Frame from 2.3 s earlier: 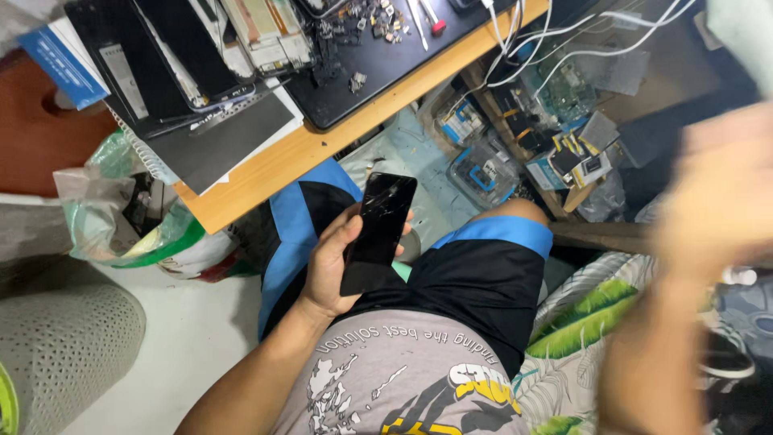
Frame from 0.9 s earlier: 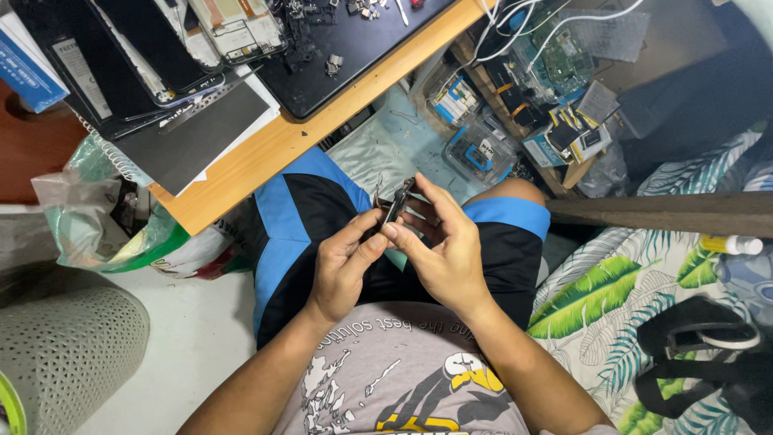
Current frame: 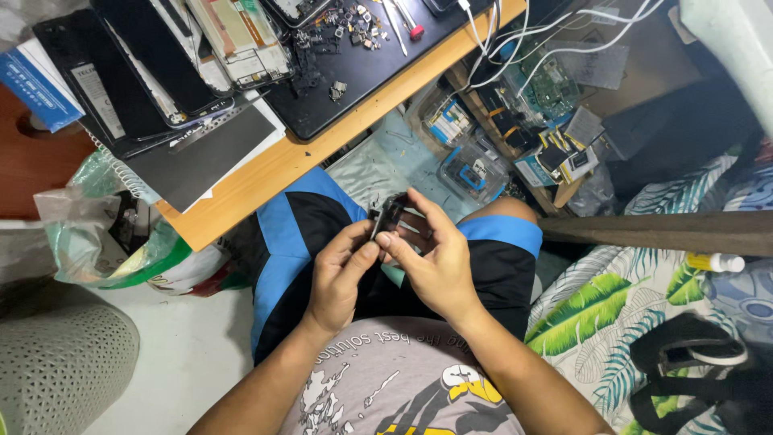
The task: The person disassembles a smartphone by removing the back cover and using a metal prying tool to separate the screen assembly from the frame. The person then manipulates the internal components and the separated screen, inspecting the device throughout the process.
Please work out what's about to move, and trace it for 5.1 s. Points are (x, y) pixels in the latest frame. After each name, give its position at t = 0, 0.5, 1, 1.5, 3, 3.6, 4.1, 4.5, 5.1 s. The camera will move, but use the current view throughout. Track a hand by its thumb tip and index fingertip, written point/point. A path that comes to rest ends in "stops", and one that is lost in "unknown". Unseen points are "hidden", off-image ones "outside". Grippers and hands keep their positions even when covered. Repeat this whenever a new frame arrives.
smartphone body frame: (386, 224) (338, 245) (333, 244) (336, 241) (395, 295) stops
cracked phone screen assembly: (389, 224) (341, 245) (335, 243) (338, 241) (396, 298) stops
thin metal prying tool: (208, 128) (208, 128) (209, 135) hidden (520, 262) (509, 271) (492, 310) (506, 246) (494, 208)
left hand: (374, 245)/(387, 227) (325, 235)/(344, 218) (320, 234)/(341, 220) (321, 231)/(343, 217) (383, 281)/(413, 272) stops
right hand: (387, 239)/(405, 192) (388, 167)/(390, 142) (282, 133)/(265, 107) (302, 141)/(291, 119) (457, 254)/(460, 249) (447, 251)/(453, 244) (438, 255)/(445, 248) (447, 247)/(448, 245) (447, 233)/(446, 231)

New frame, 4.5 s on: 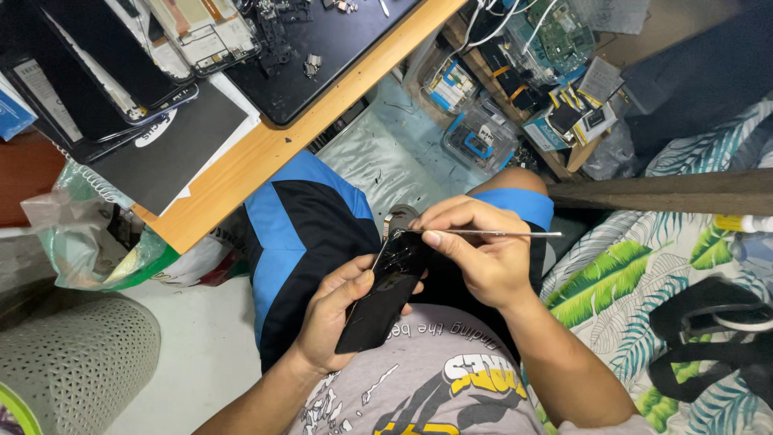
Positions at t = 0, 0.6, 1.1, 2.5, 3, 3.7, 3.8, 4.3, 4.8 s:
smartphone body frame: (384, 289) (385, 288) (384, 284) (351, 271) (357, 285) (356, 286) (356, 287) (355, 286) (348, 290)
cracked phone screen assembly: (384, 291) (385, 290) (384, 287) (352, 274) (357, 289) (356, 290) (356, 290) (354, 290) (347, 294)
thin metal prying tool: (489, 233) (475, 193) (464, 176) (401, 207) (429, 238) (430, 248) (429, 247) (431, 280) (409, 343)
left hand: (367, 273)/(401, 262) (367, 272)/(401, 258) (366, 272)/(396, 257) (325, 274)/(328, 257) (387, 294)/(339, 266) (382, 293)/(338, 270) (381, 292)/(339, 269) (376, 287)/(332, 264) (381, 295)/(332, 272)
right hand: (431, 235)/(433, 233) (431, 220)/(431, 218) (429, 215)/(425, 208) (377, 229)/(375, 225) (383, 263)/(380, 254) (376, 267)/(373, 260) (376, 268)/(373, 262) (381, 272)/(380, 263) (358, 292)/(366, 290)

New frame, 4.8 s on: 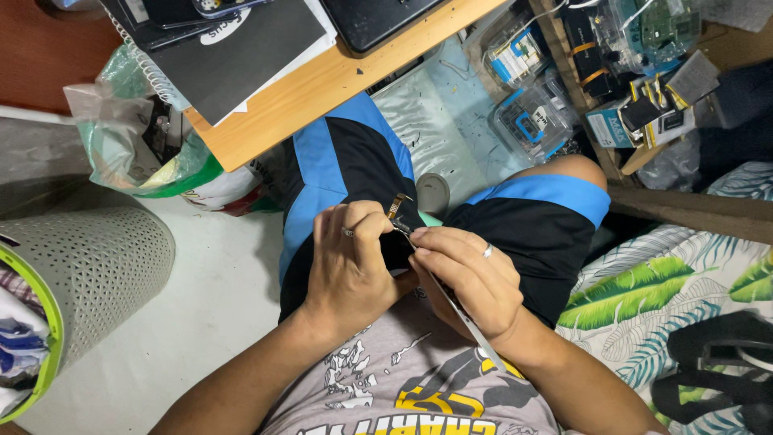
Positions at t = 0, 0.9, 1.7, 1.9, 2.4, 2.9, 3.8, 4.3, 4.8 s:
smartphone body frame: (396, 245) (399, 257) (400, 252) (400, 248) (402, 240) (397, 232) (395, 234) (399, 232) (398, 223)
cracked phone screen assembly: (395, 249) (398, 261) (398, 256) (399, 252) (399, 243) (394, 236) (393, 237) (397, 236) (396, 229)
thin metal prying tool: (459, 308) (488, 261) (485, 243) (483, 230) (478, 206) (501, 237) (492, 227) (490, 207) (482, 187)
left hand: (424, 258)/(390, 222) (419, 261)/(385, 241) (419, 260)/(387, 242) (419, 258)/(386, 234) (420, 247)/(389, 220) (417, 243)/(380, 209) (417, 244)/(381, 213) (417, 246)/(389, 208) (418, 238)/(387, 206)
right hand: (412, 248)/(426, 246) (427, 255)/(429, 250) (427, 248)/(425, 244) (426, 238)/(423, 236) (427, 214)/(423, 215) (445, 229)/(445, 225) (432, 230)/(433, 227) (436, 215)/(434, 219) (431, 202)/(428, 205)

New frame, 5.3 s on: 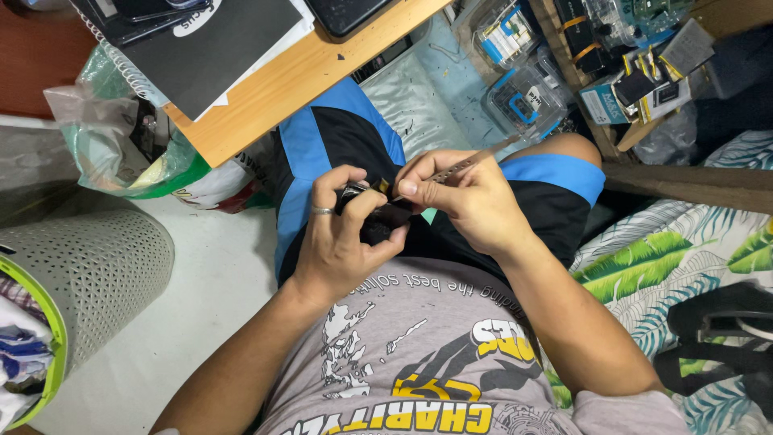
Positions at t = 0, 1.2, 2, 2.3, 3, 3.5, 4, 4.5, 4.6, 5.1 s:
smartphone body frame: (379, 213) (376, 224) (375, 219) (372, 202) (375, 238) (373, 243) (371, 241) (366, 241) stops
cracked phone screen assembly: (379, 219) (375, 229) (373, 225) (369, 206) (370, 242) (370, 245) (367, 243) (362, 243) stops
thin metal prying tool: (457, 168) (470, 239) (457, 177) (452, 147) (478, 144) (484, 202) (473, 212) (460, 255) (465, 248) (467, 235)
left hand: (401, 226)/(379, 195) (400, 230)/(375, 205) (397, 227)/(372, 200) (395, 211)/(366, 178) (397, 212)/(364, 172) (399, 218)/(365, 178) (372, 199)/(359, 176) (388, 194)/(347, 177) stops
right hand: (407, 186)/(405, 188) (409, 226)/(419, 216) (411, 201)/(409, 204) (406, 173)/(404, 179) (425, 160)/(422, 162) (423, 191)/(414, 190) (411, 200)/(407, 206) (403, 231)/(399, 230) (406, 229)/(399, 227) (408, 225)/(399, 225)

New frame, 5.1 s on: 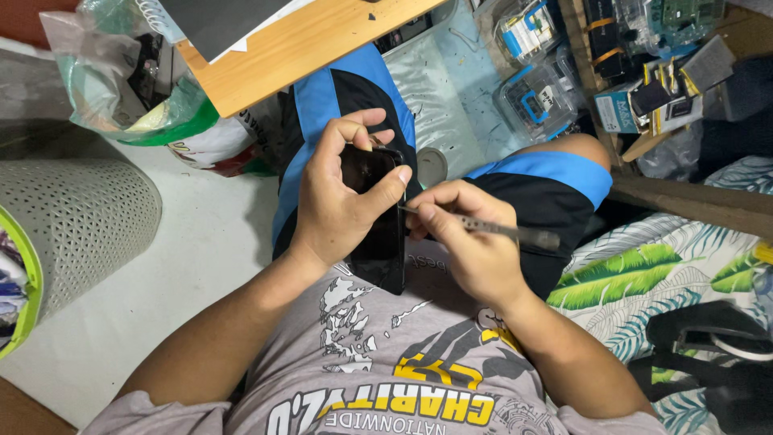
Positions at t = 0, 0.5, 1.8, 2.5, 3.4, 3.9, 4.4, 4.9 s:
smartphone body frame: (378, 220) (377, 215) (375, 169) (391, 141) (403, 108) (406, 114) (417, 138) (427, 135)
cracked phone screen assembly: (374, 221) (373, 217) (369, 173) (386, 144) (381, 125) (382, 135) (384, 153) (357, 145)
thin metal prying tool: (486, 226) (477, 261) (474, 266) (487, 209) (490, 230) (555, 203) (468, 189) (463, 165)
left hand: (406, 172)/(368, 150) (403, 167)/(362, 144) (392, 119)/(346, 104) (419, 83)/(376, 61) (380, 27)/(366, 26) (366, 38)/(369, 35) (369, 84)/(380, 45) (317, 65)/(369, 34)
right hand: (425, 209)/(415, 208) (419, 240)/(415, 237) (419, 240)/(415, 233) (443, 198)/(430, 199) (441, 202)/(438, 193) (519, 188)/(489, 215) (444, 183)/(446, 177) (448, 179)/(445, 166)

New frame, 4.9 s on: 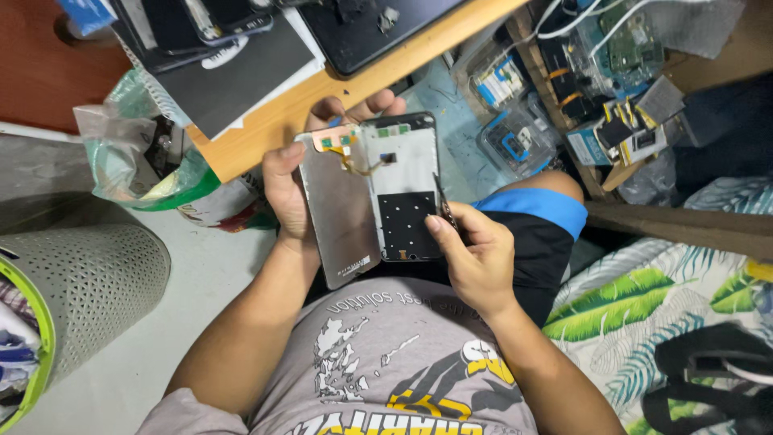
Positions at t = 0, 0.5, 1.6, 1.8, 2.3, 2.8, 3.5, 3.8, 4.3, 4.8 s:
smartphone body frame: (405, 187) (432, 177) (441, 179) (444, 172) (457, 163) (480, 153) (468, 164) (484, 157) (518, 142) (495, 148)
cracked phone screen assembly: (338, 205) (365, 178) (374, 177) (374, 174) (387, 163) (351, 150) (359, 154) (378, 161) (402, 121) hidden
thin metal prying tool: (444, 208) (469, 198) (474, 191) (478, 184) (491, 172) (516, 161) (503, 172) (518, 167) (522, 160) (524, 155)
left hand: (298, 145)/(342, 112) (358, 142)/(362, 116) (380, 167)/(369, 157) (380, 165)/(369, 136) (391, 186)/(388, 136) (357, 172)/(353, 124) (355, 177)/(356, 143) (370, 184)/(375, 150) (402, 129)/(397, 123) (381, 93)/(373, 94)
right hand: (431, 222)/(429, 210) (452, 212)/(452, 201) (461, 208)/(454, 200) (467, 200)/(459, 191) (479, 190)/(470, 186) (498, 181)/(487, 177) (485, 190)/(478, 180) (503, 178)/(493, 189) (531, 166)/(522, 170) (511, 167)/(500, 171)

